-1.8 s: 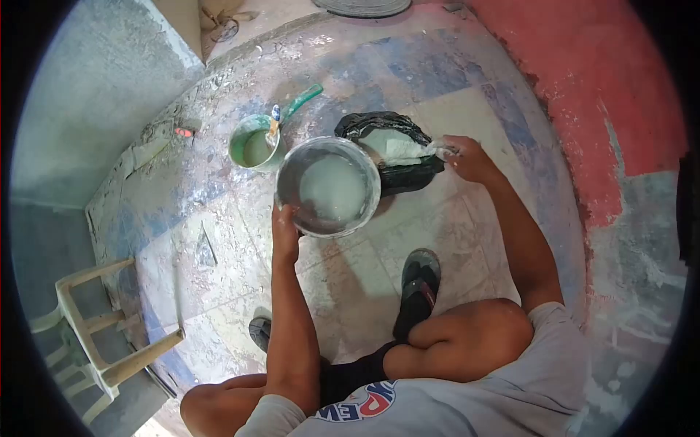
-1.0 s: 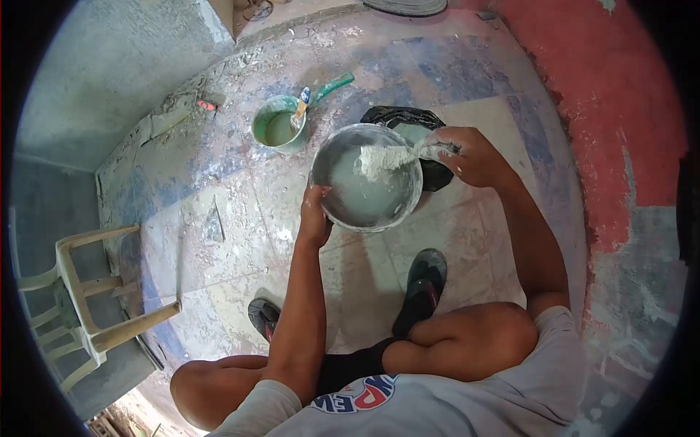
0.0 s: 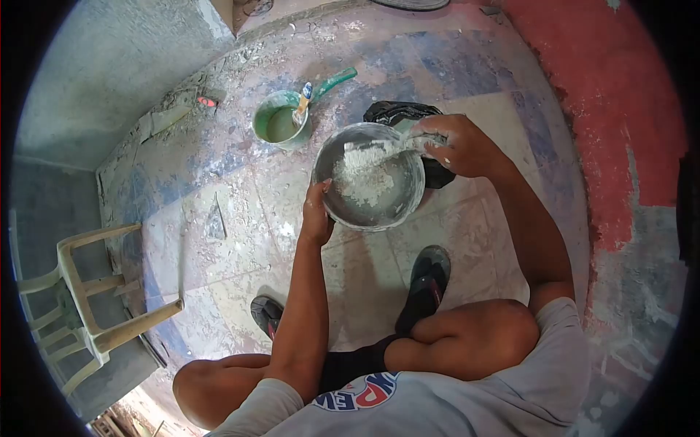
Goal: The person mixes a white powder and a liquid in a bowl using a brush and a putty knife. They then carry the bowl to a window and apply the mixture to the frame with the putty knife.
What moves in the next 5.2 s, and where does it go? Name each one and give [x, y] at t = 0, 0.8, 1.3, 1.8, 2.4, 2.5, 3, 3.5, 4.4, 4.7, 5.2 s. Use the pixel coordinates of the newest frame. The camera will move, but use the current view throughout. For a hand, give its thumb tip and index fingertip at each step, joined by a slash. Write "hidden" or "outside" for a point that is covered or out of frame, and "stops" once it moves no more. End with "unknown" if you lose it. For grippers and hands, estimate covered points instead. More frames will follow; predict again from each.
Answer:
round metal mixing bowl: [369, 177] [362, 176] [348, 174] [344, 176] [352, 176] [355, 176] [362, 178] [364, 179] [360, 179] stops
plaster-caked putty knife: [394, 147] [427, 121] [432, 179] [437, 145] [445, 136] [441, 130] [401, 148] [399, 158] [404, 142] [436, 139] [434, 155]
left hand: [322, 181]/[331, 176] [313, 183]/[325, 182] [300, 183]/[314, 179] [299, 184]/[313, 180] [305, 184]/[318, 181] [309, 183]/[319, 180] [314, 184]/[325, 183] [318, 185]/[330, 184] [313, 184]/[325, 183] stops
right hand: [427, 148]/[417, 132] [455, 134]/[450, 112] [441, 193]/[447, 180] [451, 155]/[453, 142] [460, 141]/[465, 124] [459, 136]/[463, 117] [424, 147]/[418, 121] [423, 157]/[414, 135] [428, 151]/[421, 135] [450, 145]/[453, 129] [442, 161]/[444, 148]

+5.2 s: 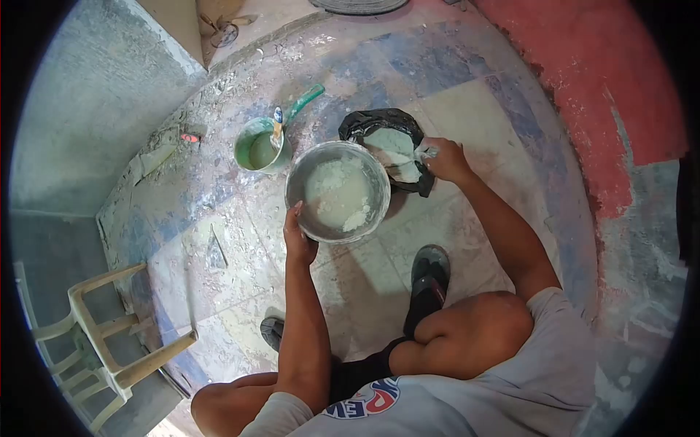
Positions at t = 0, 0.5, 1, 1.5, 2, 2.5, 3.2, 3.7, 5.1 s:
plaster-caked putty knife: [413, 156] [406, 130] [360, 169] [374, 164] [356, 155] [381, 164] [414, 138] [416, 147] [360, 164]
right hand: [423, 161]/[423, 147] [426, 132]/[430, 105] [383, 163]/[376, 145] [393, 158]/[386, 141] [376, 152]/[370, 136] [399, 160]/[394, 143] [429, 146]/[431, 131] [428, 149]/[432, 137] [381, 161]/[376, 144]

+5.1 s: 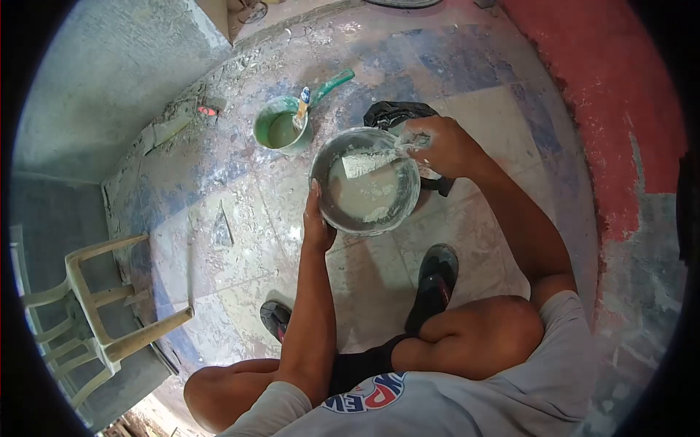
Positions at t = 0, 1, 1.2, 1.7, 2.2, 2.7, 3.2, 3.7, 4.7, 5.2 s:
round metal mixing bowl: [364, 181] [366, 182] [366, 182] [362, 180] [361, 181] [359, 179] [344, 178] [351, 180] [363, 181] [362, 181]
plaster-caked putty knife: [388, 154] [392, 164] [393, 169] [405, 164] [403, 135] [409, 153] [439, 134] [432, 149] [375, 155] [379, 168]
left hand: [311, 183]/[330, 172] [319, 186]/[335, 181] [318, 185]/[334, 180] [315, 185]/[330, 179] [313, 185]/[327, 179] [311, 185]/[328, 177] [296, 187]/[312, 176] [301, 189]/[316, 177] [308, 184]/[326, 174] [308, 184]/[325, 173]
right hand: [410, 153]/[406, 135] [412, 162]/[407, 146] [412, 163]/[407, 148] [425, 160]/[421, 145] [428, 140]/[425, 122] [433, 156]/[429, 134] [455, 142]/[454, 127] [446, 152]/[447, 143] [396, 154]/[388, 139] [398, 161]/[390, 149]

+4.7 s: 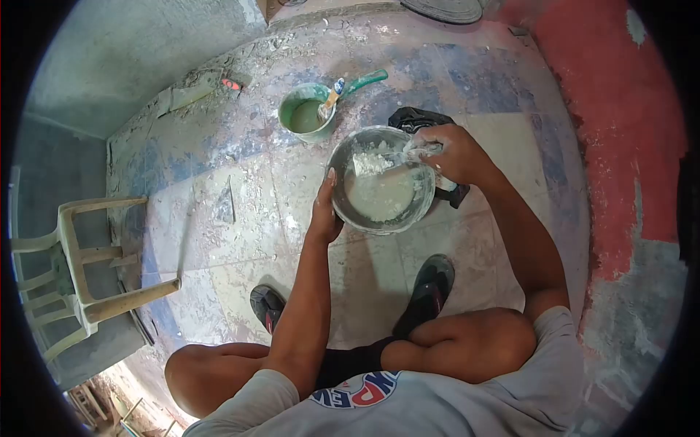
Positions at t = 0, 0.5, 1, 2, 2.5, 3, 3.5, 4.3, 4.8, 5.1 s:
plaster-caked putty knife: [400, 156] [403, 169] [428, 155] [448, 160] [452, 163] [436, 153] [420, 171] [417, 160] [411, 160] [401, 171]
right hand: [421, 159]/[415, 143] [422, 166]/[415, 153] [450, 157]/[446, 142] [461, 164]/[462, 154] [465, 166]/[467, 155] [457, 157]/[455, 143] [439, 169]/[435, 155] [436, 161]/[433, 145] [429, 158]/[427, 143] [423, 171]/[417, 154]

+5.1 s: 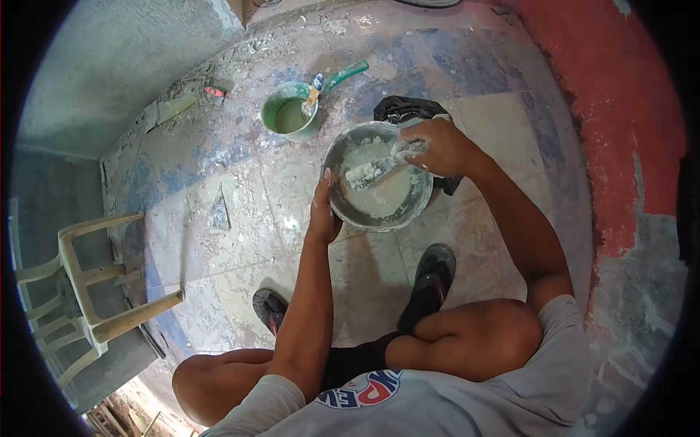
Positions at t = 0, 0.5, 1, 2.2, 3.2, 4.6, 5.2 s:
round metal mixing bowl: [376, 175] [376, 175] [364, 172] [364, 171] [368, 173] [358, 173] [368, 172]
plaster-caked putty knife: [388, 163] [390, 169] [441, 129] [446, 132] [430, 133] [425, 144] [424, 135]
right hand: [411, 160]/[404, 144] [410, 165]/[405, 151] [462, 135]/[461, 120] [463, 138]/[467, 122] [447, 135]/[446, 121] [438, 148]/[438, 138] [443, 139]/[443, 124]

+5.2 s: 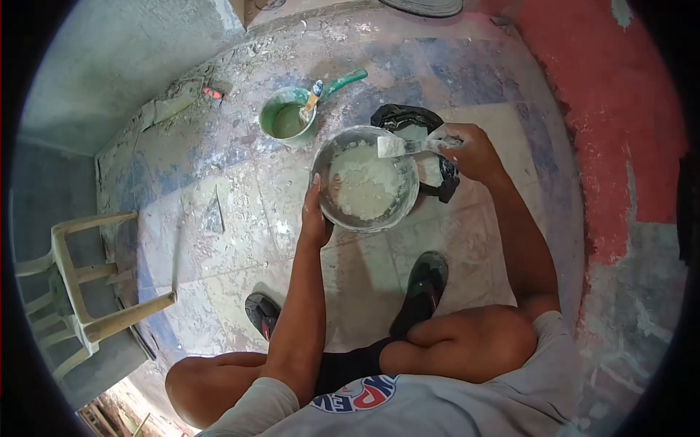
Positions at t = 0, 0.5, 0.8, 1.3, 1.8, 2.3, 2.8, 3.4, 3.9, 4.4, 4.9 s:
round metal mixing bowl: [364, 179] [366, 180] [366, 180] [366, 179] [363, 177] [355, 176] [357, 177] [371, 182] stops
plaster-caked putty knife: [421, 144] [404, 166] [404, 177] [409, 174] [414, 173] [453, 143] [446, 168] [428, 143] [404, 152] [413, 155] [419, 156]
left hand: [313, 180]/[328, 170] [314, 179]/[330, 169] [315, 180]/[330, 170] [314, 179]/[331, 170] [311, 178]/[329, 170] [302, 181]/[319, 169] [305, 180]/[322, 170] [321, 181]/[337, 173] [327, 181]/[346, 174] [324, 181]/[342, 174] [323, 181]/[341, 173]
right hand: [439, 148]/[440, 133] [418, 166]/[416, 152] [419, 173]/[416, 159] [429, 172]/[424, 154] [435, 168]/[435, 151] [463, 148]/[468, 141] [454, 171]/[457, 161] [444, 148]/[445, 134] [422, 150]/[427, 136] [430, 154]/[434, 140] [432, 155]/[436, 141]

